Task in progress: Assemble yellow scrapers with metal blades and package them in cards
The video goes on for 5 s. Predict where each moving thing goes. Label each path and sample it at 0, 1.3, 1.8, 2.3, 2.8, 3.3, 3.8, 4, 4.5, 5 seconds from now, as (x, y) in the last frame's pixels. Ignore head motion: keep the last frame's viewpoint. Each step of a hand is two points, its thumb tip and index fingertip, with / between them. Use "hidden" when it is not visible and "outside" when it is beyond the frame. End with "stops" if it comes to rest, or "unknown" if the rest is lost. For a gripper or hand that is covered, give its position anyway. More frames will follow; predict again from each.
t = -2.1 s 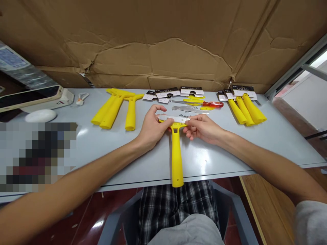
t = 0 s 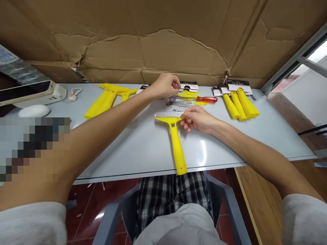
yellow scraper handle: (176, 142) (185, 140) (184, 138) (178, 134) (174, 138) (178, 134) (176, 141) (176, 141) (179, 141) (181, 140)
metal scraper blade: (169, 115) (174, 115) (175, 112) (173, 106) (171, 107) (172, 106) (172, 111) stops
yellow blade cover plate: (188, 95) (147, 111) (147, 120) (143, 126) stops
left hand: (176, 93)/(179, 90) (160, 101)/(152, 90) (160, 104)/(157, 103) (162, 106)/(160, 112) (159, 109)/(160, 112) (158, 104)/(155, 113) (162, 110)/(159, 117) (163, 111)/(159, 117) (163, 116)/(162, 118) (164, 115)/(162, 119)
right hand: (179, 118)/(182, 119) (182, 117)/(185, 119) (185, 113)/(186, 115) (183, 110)/(186, 112) (180, 110)/(181, 112) (183, 110)/(184, 111) (179, 114)/(179, 115) (179, 113)/(179, 114) (179, 114)/(179, 115) (180, 113)/(182, 113)

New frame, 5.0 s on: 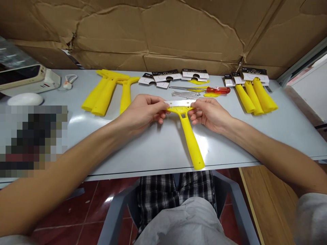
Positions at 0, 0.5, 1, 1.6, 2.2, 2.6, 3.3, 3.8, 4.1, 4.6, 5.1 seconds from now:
yellow scraper handle: (190, 135) (192, 127) (193, 126) (192, 126) (191, 128) stops
metal scraper blade: (180, 103) (183, 96) (184, 96) (184, 96) (183, 97) (189, 98) hidden hidden hidden hidden hidden
yellow blade cover plate: (150, 119) (150, 119) (159, 118) (163, 77) (161, 72) (182, 95) (182, 99) stops
left hand: (172, 107)/(169, 111) (160, 112)/(158, 105) (158, 120)/(161, 111) (161, 90)/(157, 85) (167, 88)/(159, 84) (172, 96)/(165, 99) (166, 96)/(164, 100) (169, 100)/(162, 97) (167, 100)/(169, 97) (168, 102)/(171, 98) (169, 104)/(170, 99)
right hand: (189, 105)/(191, 105) (195, 100)/(196, 100) (195, 100)/(197, 99) (195, 99)/(197, 100) (193, 100)/(196, 101) (193, 100)/(195, 101) (191, 101)/(193, 102) stops

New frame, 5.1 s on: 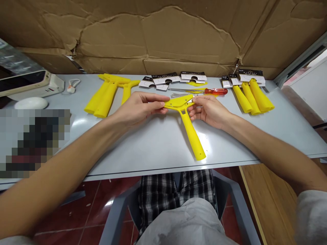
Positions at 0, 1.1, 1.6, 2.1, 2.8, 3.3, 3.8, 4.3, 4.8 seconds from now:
left hand: (169, 105)/(169, 101) (175, 110)/(169, 107) (173, 111)/(170, 110) (174, 112)/(174, 109) (172, 114)/(173, 110) (170, 111)/(173, 107) (171, 112)/(176, 115) (175, 111)/(177, 104) (175, 110)/(176, 102)

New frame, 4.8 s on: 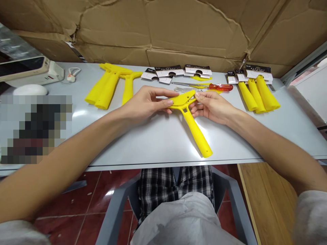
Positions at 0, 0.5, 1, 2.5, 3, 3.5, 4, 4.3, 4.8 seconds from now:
yellow scraper handle: (193, 127) (194, 127) (194, 128) (189, 126) (189, 129) (189, 131) (189, 131) (192, 131) (185, 123)
metal scraper blade: hidden hidden (183, 96) (182, 92) (183, 93) (183, 95) (183, 95) (184, 96) (177, 92)
left hand: (179, 104)/(180, 96) (178, 105)/(178, 98) (174, 100)/(174, 95) (169, 87)/(173, 89) (173, 95)/(173, 98) (170, 95)/(174, 99) (171, 99)/(174, 105) (172, 101)/(172, 110) (166, 96)/(165, 104)
right hand: (191, 92)/(190, 101) (190, 91)/(190, 101) (189, 97)/(190, 102) (189, 96)/(190, 100) (191, 96)/(191, 99) (189, 99)/(191, 103) (189, 101)/(192, 103) (190, 101)/(191, 104) (200, 87)/(203, 92)

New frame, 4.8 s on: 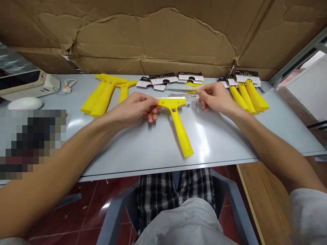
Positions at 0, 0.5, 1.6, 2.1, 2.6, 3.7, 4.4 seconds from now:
yellow scraper handle: (180, 128) (177, 129) (187, 141) (186, 143) (186, 144) (180, 135) (162, 121)
metal scraper blade: (171, 98) (170, 98) (173, 106) (169, 107) (169, 107) (175, 100) (179, 93)
yellow blade cover plate: (171, 103) (170, 104) (179, 112) (176, 115) (176, 115) (176, 106) (176, 97)
small metal screw: hidden (188, 104) (178, 106) (172, 110) (173, 112) (168, 105) (171, 94)
left hand: (161, 102)/(160, 110) (161, 102)/(158, 110) (170, 109)/(167, 120) (172, 111)/(168, 121) (171, 111)/(167, 120) (166, 104)/(162, 113) (170, 123)/(167, 91)
right hand: (193, 93)/(196, 97) (194, 104)/(188, 104) (179, 103)/(179, 104) (176, 111)/(173, 111) (185, 110)/(173, 113) (183, 106)/(185, 109) (181, 106)/(184, 107)

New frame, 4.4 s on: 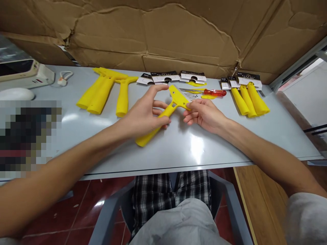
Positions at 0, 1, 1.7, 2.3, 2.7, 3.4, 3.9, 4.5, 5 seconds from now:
yellow scraper handle: (162, 120) (161, 115) (148, 114) (148, 114) (149, 115) (151, 117) (152, 119) stops
metal scraper blade: (181, 92) (180, 100) (169, 75) (167, 79) (170, 81) (172, 85) (173, 85) stops
yellow blade cover plate: (178, 97) (177, 104) (166, 82) (165, 87) (168, 88) (170, 91) stops
small metal screw: (173, 93) hidden (161, 82) (157, 84) (159, 87) (164, 90) (165, 92) (166, 92) (167, 93)
small metal screw: hidden hidden hidden (190, 105) (191, 105) (187, 100) (184, 103) stops
left hand: (171, 123)/(169, 90) (165, 119)/(170, 101) (166, 114)/(160, 105) (160, 113)/(153, 106) (161, 115)/(159, 109) (165, 117)/(161, 112) (165, 119)/(162, 112) stops
right hand: (183, 106)/(185, 107) (175, 111)/(184, 113) (196, 100)/(192, 100) (194, 106)/(189, 107) (195, 105)/(191, 107) (187, 101)/(186, 99) (184, 105)/(183, 103) stops

